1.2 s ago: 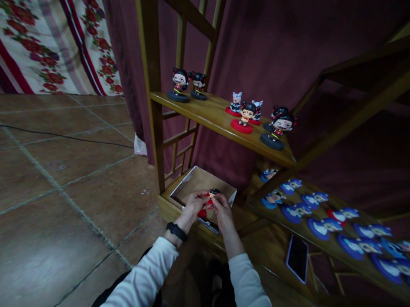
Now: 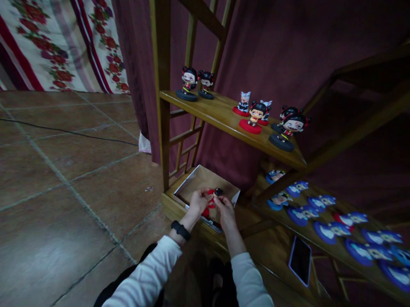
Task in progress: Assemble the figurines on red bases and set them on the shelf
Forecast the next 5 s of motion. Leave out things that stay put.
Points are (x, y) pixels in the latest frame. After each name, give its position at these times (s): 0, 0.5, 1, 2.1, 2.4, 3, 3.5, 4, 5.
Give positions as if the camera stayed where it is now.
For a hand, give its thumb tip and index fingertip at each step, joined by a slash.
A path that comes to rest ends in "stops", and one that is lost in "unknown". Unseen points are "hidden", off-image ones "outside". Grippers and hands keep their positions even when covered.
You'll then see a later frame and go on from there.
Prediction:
black-haired figurine on a red base: (215, 195) (219, 195) (221, 197) (223, 204) (218, 201) (217, 200) (214, 197) (216, 197) (211, 211)
left hand: (216, 195)/(213, 193) (220, 196)/(220, 191) (221, 197)/(222, 194) (218, 204)/(223, 199) (215, 201)/(220, 198) (216, 198)/(219, 196) (216, 193)/(215, 192) (218, 196)/(216, 193) (212, 206)/(209, 205)
right hand: (215, 198)/(217, 197) (223, 196)/(224, 195) (225, 197)/(228, 192) (220, 202)/(222, 197) (220, 201)/(220, 195) (221, 199)/(221, 192) (218, 198)/(219, 192) (217, 197)/(218, 198) (214, 210)/(215, 210)

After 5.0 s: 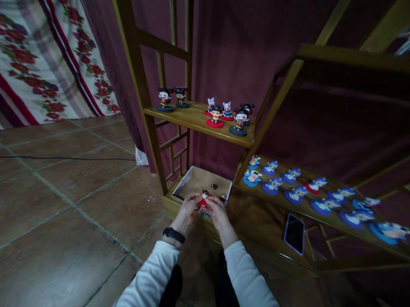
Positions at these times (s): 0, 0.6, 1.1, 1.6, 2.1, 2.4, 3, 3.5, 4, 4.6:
black-haired figurine on a red base: (204, 200) (206, 239) (208, 232) (210, 232) (213, 229) (216, 234) (208, 233) (208, 231) (208, 235) (208, 236)
left hand: (205, 196)/(203, 196) (207, 234)/(202, 235) (207, 232)/(202, 232) (206, 236)/(207, 231) (209, 239)/(212, 234) (212, 245)/(216, 240) (207, 235)/(208, 231) (206, 233)/(204, 228) (209, 236)/(205, 231) (207, 235)/(204, 232)
right hand: (207, 199)/(208, 200) (208, 242)/(210, 237) (208, 244)/(211, 228) (209, 241)/(210, 229) (218, 244)/(216, 226) (218, 242)/(214, 225) (219, 234)/(212, 228) (212, 236)/(211, 228) (210, 238)/(211, 232) (210, 237)/(211, 235)

